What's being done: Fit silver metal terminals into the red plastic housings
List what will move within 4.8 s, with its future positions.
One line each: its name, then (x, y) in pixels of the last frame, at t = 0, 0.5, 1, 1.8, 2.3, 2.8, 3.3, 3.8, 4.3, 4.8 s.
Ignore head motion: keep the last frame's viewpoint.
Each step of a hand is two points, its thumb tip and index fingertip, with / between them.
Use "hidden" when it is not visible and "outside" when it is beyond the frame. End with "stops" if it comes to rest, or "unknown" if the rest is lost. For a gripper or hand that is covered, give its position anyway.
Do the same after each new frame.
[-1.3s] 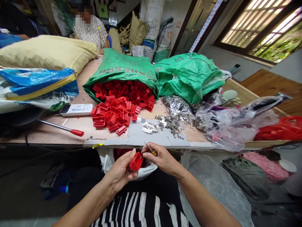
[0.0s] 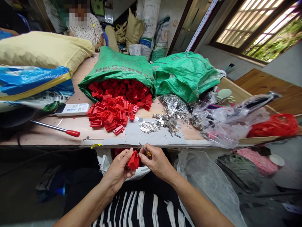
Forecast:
small yellow-handled screwdriver: (146, 150) (149, 148) (145, 152) (148, 150) (151, 153) (152, 144) (153, 137) (153, 130) (144, 148) (148, 147)
red plastic housing: (134, 161) (134, 161) (133, 161) (135, 157) (139, 161) (133, 152) (131, 150) (130, 145) (131, 146) (134, 147)
silver metal terminal: hidden hidden hidden hidden hidden hidden hidden (147, 131) (137, 146) (139, 146)
left hand: (134, 148)/(134, 156) (134, 148)/(135, 156) (135, 149)/(135, 156) (139, 161)/(140, 151) (139, 166)/(141, 157) (134, 155)/(133, 148) (131, 152)/(130, 147) (130, 147)/(131, 142) (131, 146)/(132, 135) (135, 147)/(135, 136)
right hand: (140, 154)/(142, 158) (141, 153)/(144, 155) (138, 157)/(142, 156) (140, 155)/(144, 152) (144, 163)/(143, 155) (150, 131)/(148, 132) (148, 129)/(148, 130) (149, 133)/(148, 133) (141, 149)/(137, 151) (141, 152)/(139, 146)

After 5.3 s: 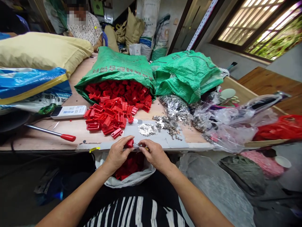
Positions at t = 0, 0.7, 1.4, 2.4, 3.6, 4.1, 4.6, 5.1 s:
small yellow-handled screwdriver: (142, 146) (138, 147) (140, 150) hidden (125, 140) hidden hidden hidden
red plastic housing: (129, 143) (130, 143) (127, 147) (132, 156) hidden hidden hidden hidden
red plastic housing: (117, 133) (117, 133) (117, 133) (117, 133) (118, 143) (127, 157) (128, 162) (133, 161)
left hand: (133, 148)/(135, 137) (132, 147)/(135, 139) (133, 150)/(130, 140) (130, 149)/(132, 150) (116, 151)/(114, 148) (125, 149)/(130, 148) (126, 151)/(132, 153) (133, 157)/(135, 153)
right hand: (141, 148)/(137, 144) (140, 148)/(136, 147) (144, 152)/(140, 148) (140, 155)/(133, 153) (116, 148)/(121, 139) (148, 142)/(149, 138) (162, 131)/(161, 131) (164, 140)/(163, 137)

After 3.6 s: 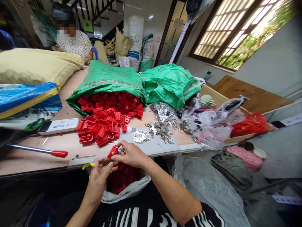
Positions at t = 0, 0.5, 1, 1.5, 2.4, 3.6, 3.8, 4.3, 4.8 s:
small yellow-handled screwdriver: (120, 149) hidden hidden hidden (140, 159) (138, 159) (138, 154) (140, 163) (138, 163)
red plastic housing: (113, 153) (123, 166) (124, 171) (129, 170) (126, 164) (128, 168) (128, 166) (130, 172) (129, 172)
silver metal terminal: hidden hidden hidden (154, 144) (132, 159) hidden hidden hidden hidden
left hand: (112, 162)/(109, 159) (120, 158)/(125, 156) (122, 160)/(127, 161) (129, 165)/(131, 162) (129, 167)/(128, 157) (132, 170)/(131, 161) (132, 169)/(130, 158) (134, 175)/(135, 163) (133, 176)/(134, 166)
right hand: (112, 159)/(116, 149) (142, 148)/(143, 145) (155, 137)/(154, 137) (157, 145)/(156, 142) (134, 161)/(134, 161) (131, 164)/(136, 162) (134, 158)/(137, 160) (134, 169)/(137, 165) (135, 174)/(134, 166)

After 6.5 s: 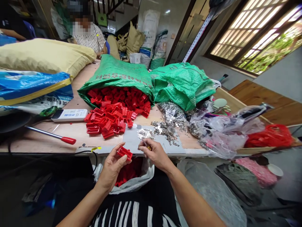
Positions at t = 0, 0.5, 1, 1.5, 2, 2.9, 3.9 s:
small yellow-handled screwdriver: (148, 146) (139, 159) (139, 158) (141, 149) (140, 154) (141, 150) hidden
red plastic housing: (125, 153) (127, 154) (128, 152) (125, 150) (127, 150) (125, 146) (126, 146)
silver metal terminal: (139, 148) (133, 159) (133, 157) (135, 148) (133, 153) (134, 149) hidden
left hand: (127, 155)/(124, 143) (127, 156)/(127, 143) (130, 154)/(129, 143) (130, 154)/(126, 144) (130, 151)/(127, 142) (128, 151)/(129, 142) (127, 150)/(130, 142)
right hand: (140, 147)/(140, 148) (135, 161)/(132, 162) (136, 159)/(132, 160) (138, 152)/(134, 149) (135, 156)/(132, 157) (137, 151)/(134, 149) (134, 152)/(130, 151)

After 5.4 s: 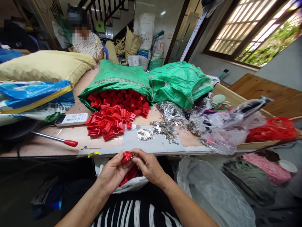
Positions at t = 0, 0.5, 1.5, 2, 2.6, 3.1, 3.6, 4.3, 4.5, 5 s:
small yellow-handled screwdriver: hidden hidden (136, 160) hidden hidden hidden hidden (150, 154) (145, 156) (143, 156)
red plastic housing: (126, 156) (123, 165) hidden hidden hidden hidden hidden hidden hidden hidden
red plastic housing: (129, 125) (129, 125) (126, 159) (127, 160) (127, 161) (127, 161) (127, 162) (130, 156) (131, 156) (131, 159)
silver metal terminal: hidden hidden hidden hidden hidden (158, 140) (158, 139) (143, 153) (138, 153) (136, 156)
left hand: (123, 152)/(127, 151) (123, 161)/(122, 164) (126, 157)/(126, 150) (129, 161)/(125, 154) (128, 162)/(126, 156) (128, 162)/(125, 156) (129, 162)/(125, 155) (133, 161)/(131, 151) stops
right hand: (134, 159)/(129, 153) (134, 143)/(130, 142) (132, 166)/(128, 164) (156, 133)/(157, 133) (155, 131)/(156, 133) (160, 141)/(160, 141) (161, 140)/(160, 140) (145, 154)/(144, 155) (141, 156)/(140, 157) (138, 158)/(134, 158)

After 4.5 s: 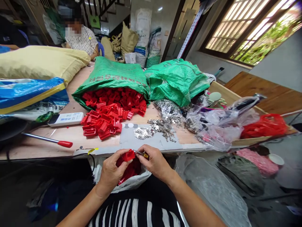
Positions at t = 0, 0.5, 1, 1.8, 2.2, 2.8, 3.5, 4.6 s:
red plastic housing: (128, 156) (128, 158) (130, 158) (128, 158) (128, 159) (129, 159) (132, 164) (126, 157)
left hand: (130, 161)/(130, 151) (130, 162)/(130, 152) (130, 162)/(130, 153) (129, 161)/(130, 152) (130, 163)/(131, 154) (129, 163)/(130, 154) (134, 168)/(136, 159) (127, 160)/(124, 152)
right hand: (138, 155)/(137, 156) (136, 157)/(132, 158) (137, 160)/(133, 156) (137, 158)/(136, 159) (136, 160)/(133, 161) (133, 159)/(138, 158) (138, 165)/(141, 159) (145, 130)/(144, 130)

